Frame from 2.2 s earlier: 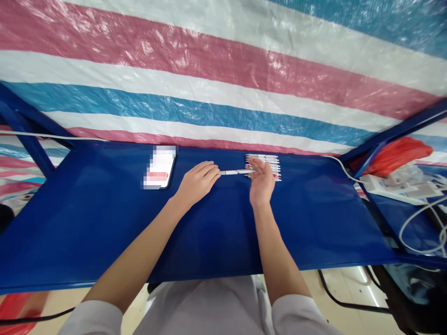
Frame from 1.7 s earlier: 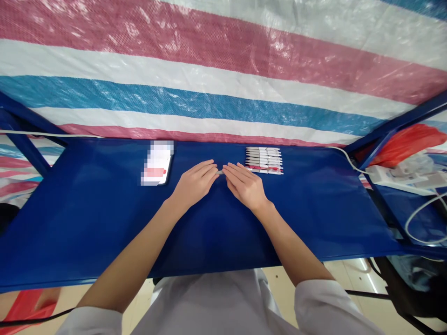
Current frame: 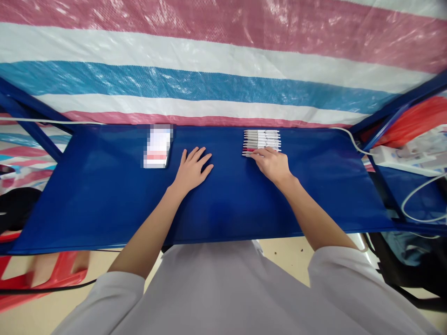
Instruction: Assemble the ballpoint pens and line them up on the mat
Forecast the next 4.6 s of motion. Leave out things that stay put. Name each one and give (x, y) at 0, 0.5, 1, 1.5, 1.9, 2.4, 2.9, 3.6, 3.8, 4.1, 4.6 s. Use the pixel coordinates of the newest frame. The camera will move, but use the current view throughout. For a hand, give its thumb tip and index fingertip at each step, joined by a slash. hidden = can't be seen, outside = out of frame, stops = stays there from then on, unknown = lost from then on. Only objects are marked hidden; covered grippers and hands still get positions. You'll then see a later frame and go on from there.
white ballpoint pen with gray grip: (259, 155) (260, 155) (263, 158) (263, 158) (263, 158) (263, 158) (263, 158) (263, 158) (263, 158) (265, 158) (253, 164)
bunch of white ballpoint pens: (262, 140) (262, 140) (262, 140) (262, 140) (262, 140) (262, 140) (262, 140) (259, 143) (259, 143) (259, 143) (254, 149)
left hand: (211, 165)/(213, 156) (212, 165)/(212, 156) (207, 162)/(208, 152) (205, 160)/(205, 147) (205, 160)/(205, 148) (206, 160)/(204, 148) (205, 160)/(204, 150) (247, 154)/(247, 147) (257, 157)/(258, 151) (254, 159)/(258, 152) (237, 152)/(248, 154)
right hand: (257, 156)/(249, 157) (253, 156)/(245, 156) (216, 158)/(216, 149) (214, 158)/(215, 148) (214, 158)/(214, 148) (214, 159)/(214, 149) (217, 158)/(213, 149) (257, 142)/(252, 130) (258, 141)/(253, 130) (257, 140)/(252, 133) (253, 143)/(249, 136)

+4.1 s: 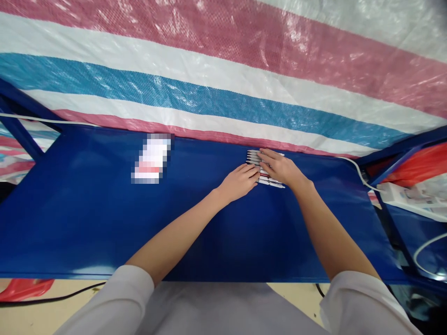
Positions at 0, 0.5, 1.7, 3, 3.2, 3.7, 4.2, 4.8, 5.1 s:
white ballpoint pen with gray grip: (268, 183) (255, 188) (238, 182) (225, 159) (224, 158) (224, 157) (215, 151) (214, 149) (214, 147)
bunch of white ballpoint pens: (264, 167) (258, 173) (250, 177) (230, 174) (229, 175) (225, 171) (216, 167) (214, 164) (212, 162)
left hand: (257, 183)/(262, 176) (239, 174)/(251, 177) (238, 181)/(239, 174) (228, 177)/(227, 166) (229, 182)/(227, 162) (233, 192)/(226, 161) (211, 181)/(218, 158) (215, 180)/(218, 154) (212, 177)/(216, 152)
right hand: (261, 163)/(257, 154) (256, 166)/(253, 157) (253, 174)/(253, 165) (238, 186)/(237, 179) (239, 188)/(235, 178) (235, 186)/(232, 176) (232, 182)/(227, 166) (224, 179)/(221, 163) (219, 176)/(219, 161)

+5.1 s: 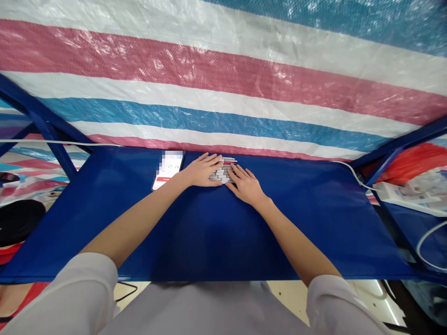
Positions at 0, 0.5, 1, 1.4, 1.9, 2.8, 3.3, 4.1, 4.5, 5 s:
left hand: (222, 184)/(224, 162) (221, 185)/(224, 162) (221, 185)/(224, 163) (212, 185)/(215, 171) (205, 186)/(208, 177) (205, 186)/(208, 177) (209, 208)/(209, 193) (212, 201)/(213, 189) (217, 187)/(222, 183) (216, 189)/(221, 188)
right hand: (228, 183)/(227, 170) (224, 182)/(227, 169) (229, 185)/(230, 170) (235, 188)/(235, 174) (236, 194)/(232, 185) (235, 195)/(233, 185) (237, 207)/(238, 193) (238, 203)/(240, 190) (240, 190)/(237, 180) (241, 190)/(237, 183)

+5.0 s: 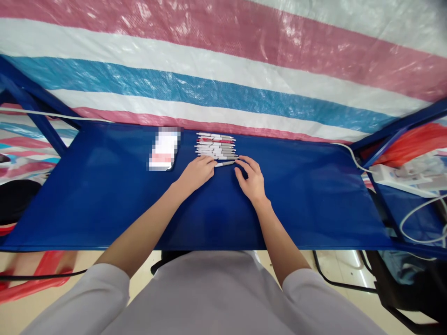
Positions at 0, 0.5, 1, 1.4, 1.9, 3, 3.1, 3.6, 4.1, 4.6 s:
white pen barrel with refill: (215, 166) (222, 164) (230, 158) (228, 161) (222, 166) (223, 168) (223, 167) (222, 159) (223, 160) (221, 169)
gray pen grip with tip: (229, 163) (238, 149) (244, 147) (239, 151) (236, 151) (234, 149) stops
left hand: (213, 167)/(217, 166) (223, 165)/(226, 160) (232, 161)/(234, 155) (229, 164)/(231, 160) (228, 165)/(230, 170) (228, 165)/(229, 163) (228, 164)/(229, 163) (224, 162)/(224, 157) (225, 162)/(226, 158) (228, 164)/(230, 168)
right hand: (238, 168)/(234, 161) (245, 152)/(242, 149) (243, 144)/(245, 143) (241, 145)/(243, 147) (240, 145)/(240, 145) (237, 144)/(237, 141) (236, 144)/(236, 141) (234, 145)/(237, 143) (236, 144)/(237, 140) (234, 146)/(235, 143)

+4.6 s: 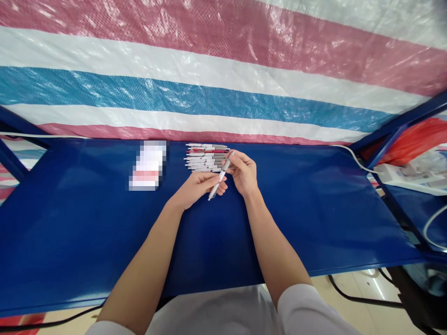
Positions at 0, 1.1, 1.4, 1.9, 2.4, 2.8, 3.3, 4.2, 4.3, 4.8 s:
white pen barrel with refill: (216, 185) (218, 182) (218, 176) (218, 176) (219, 176) (220, 176) (219, 181) (216, 187) stops
left hand: (223, 178)/(227, 182) (226, 177)/(227, 182) (224, 178)/(223, 175) (224, 176)/(224, 174) (225, 179)/(227, 181) (225, 177)/(225, 172) (224, 178)/(227, 179) (225, 178)/(228, 180) (225, 178)/(227, 176) (224, 179)/(228, 175)

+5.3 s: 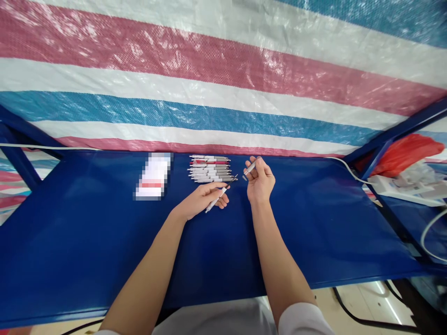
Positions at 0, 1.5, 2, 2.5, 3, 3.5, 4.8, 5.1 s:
white pen barrel with refill: (215, 200) (210, 193) (211, 193) (211, 193) (213, 195) (211, 195) (213, 179) (213, 179)
gray pen grip with tip: (251, 167) (229, 179) (228, 179) (239, 188) stops
small metal pen spring: (244, 178) (244, 178) (244, 178) (244, 178) (244, 178) (254, 198) (233, 162) (231, 160)
left hand: (226, 191)/(230, 189) (219, 185)/(221, 180) (218, 185)/(220, 180) (220, 184)/(221, 178) (222, 189)/(223, 181) (220, 188)/(221, 181) (219, 177)/(219, 172) (217, 179)/(217, 174)
right hand: (258, 159)/(256, 159) (235, 186)/(231, 186) (233, 186)/(229, 185) (241, 176)/(237, 173) (267, 195)/(256, 193) (254, 196)/(251, 197) (235, 161)/(236, 160) (235, 160)/(236, 159)

